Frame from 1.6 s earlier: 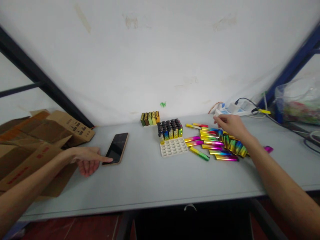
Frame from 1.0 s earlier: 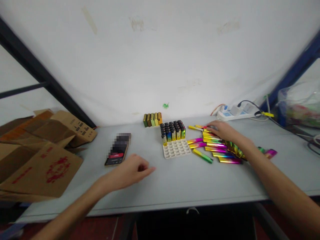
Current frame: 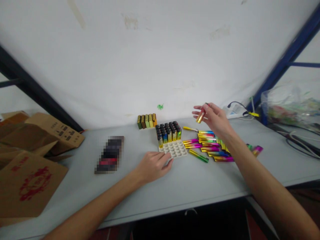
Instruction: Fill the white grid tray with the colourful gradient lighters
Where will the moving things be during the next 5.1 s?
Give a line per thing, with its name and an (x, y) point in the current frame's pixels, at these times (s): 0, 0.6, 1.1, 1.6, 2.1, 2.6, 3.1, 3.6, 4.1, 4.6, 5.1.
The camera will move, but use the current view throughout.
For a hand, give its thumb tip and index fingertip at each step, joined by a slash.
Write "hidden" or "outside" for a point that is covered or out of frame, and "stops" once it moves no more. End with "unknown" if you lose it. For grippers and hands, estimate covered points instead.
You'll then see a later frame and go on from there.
red and gold gradient lighter: (202, 115) (180, 133) (182, 135) (179, 134) (172, 138) (165, 140) stops
silver and gold gradient lighter: (190, 129) (190, 129) (190, 129) (190, 129) (190, 129) (190, 129) (190, 129) (189, 128) (195, 123) (181, 132) (181, 136)
left hand: (171, 160)/(170, 160) (167, 160)/(167, 157) (166, 160)/(166, 157) (166, 161)/(163, 159) (166, 161)/(162, 163) stops
right hand: (205, 106)/(202, 111) (177, 129)/(179, 139) (177, 136)/(183, 143) (174, 134)/(177, 140) (171, 138)/(175, 142) (164, 141)/(167, 142) (169, 141)/(175, 143) (191, 129)/(193, 127) (194, 117)/(193, 122) (178, 130)/(183, 139) (178, 138)/(183, 144)

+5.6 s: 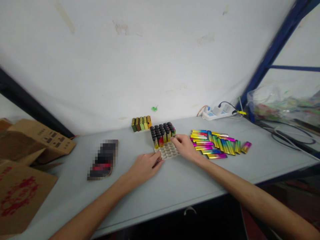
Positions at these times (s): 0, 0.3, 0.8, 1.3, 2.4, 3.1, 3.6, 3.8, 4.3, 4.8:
silver and gold gradient lighter: (175, 137) (175, 138) (174, 134) (168, 140) stops
blue and gold gradient lighter: (199, 131) (199, 131) (199, 131) (199, 131) (199, 131) (181, 136) (179, 136) (179, 137) (177, 135) (174, 137)
right hand: (171, 138)/(176, 145) (172, 139)/(176, 145) (171, 135)/(170, 136) (168, 139)/(172, 142) (198, 131)/(200, 131) (180, 129)/(178, 137) (174, 136)/(181, 144) (175, 138)/(180, 144) (172, 136)/(173, 137) (173, 137)/(179, 141)

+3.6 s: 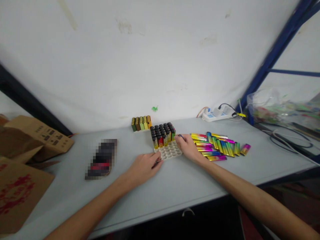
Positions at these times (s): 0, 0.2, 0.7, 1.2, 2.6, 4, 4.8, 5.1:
blue and gold gradient lighter: (179, 137) (179, 138) (177, 135) (174, 138) (170, 139) stops
green and gold gradient lighter: (199, 135) (199, 135) (199, 135) hidden (200, 136) (177, 137) (179, 135) (180, 133)
right hand: (174, 136)/(180, 145) (175, 138)/(180, 144) (172, 136)/(173, 137) (173, 137)/(179, 142) (197, 136)/(197, 136) (172, 136)/(183, 146) (173, 135)/(176, 137) (178, 132)/(182, 137)

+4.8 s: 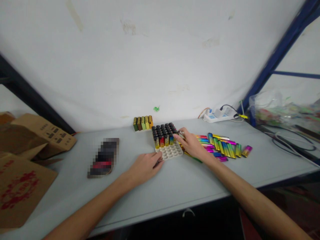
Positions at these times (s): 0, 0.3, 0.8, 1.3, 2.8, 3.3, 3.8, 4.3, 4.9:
magenta and gold gradient lighter: hidden hidden hidden (187, 141) (188, 130) (186, 136) (186, 136) (177, 136) (160, 144)
right hand: (175, 136)/(178, 137) (179, 133)/(184, 138) (176, 138)/(178, 141) (185, 142)/(184, 141) (182, 127)/(183, 136) (180, 135)/(187, 142) (179, 135)/(186, 142) (175, 137)/(176, 140) (159, 147)/(162, 148)

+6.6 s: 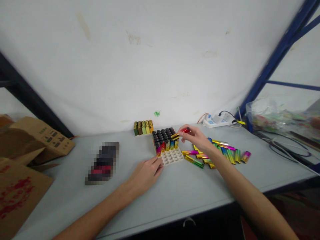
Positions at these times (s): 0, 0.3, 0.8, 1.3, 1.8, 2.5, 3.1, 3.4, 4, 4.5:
red and gold gradient lighter: (181, 133) (182, 136) (178, 140) (181, 143) (179, 143) (167, 147) (164, 149) stops
blue and gold gradient lighter: (201, 145) (201, 145) (201, 145) (201, 145) (201, 145) (201, 145) (201, 145) (201, 145) (187, 136) (176, 145)
right hand: (179, 132)/(179, 134) (179, 135)/(181, 137) (177, 136)/(178, 144) (175, 142)/(181, 150) (172, 143)/(176, 148) (167, 147)/(167, 147) (182, 141)/(184, 144) (201, 144)/(200, 143) (187, 134)/(184, 135) (174, 141)/(175, 151)

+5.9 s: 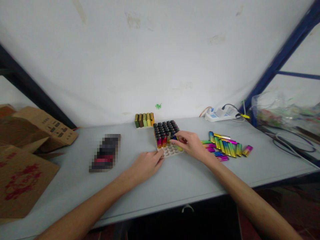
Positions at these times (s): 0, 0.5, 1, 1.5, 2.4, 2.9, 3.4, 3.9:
green and gold gradient lighter: (206, 142) (206, 142) (205, 141) (204, 140) (181, 127) (179, 137) (180, 134) (182, 137)
right hand: (171, 141)/(176, 142) (169, 140)/(176, 144) (179, 139)/(182, 142) (199, 144)/(198, 141) (177, 129)/(175, 126) (174, 136)/(172, 140) (172, 133)/(176, 138) (174, 136)/(181, 142)

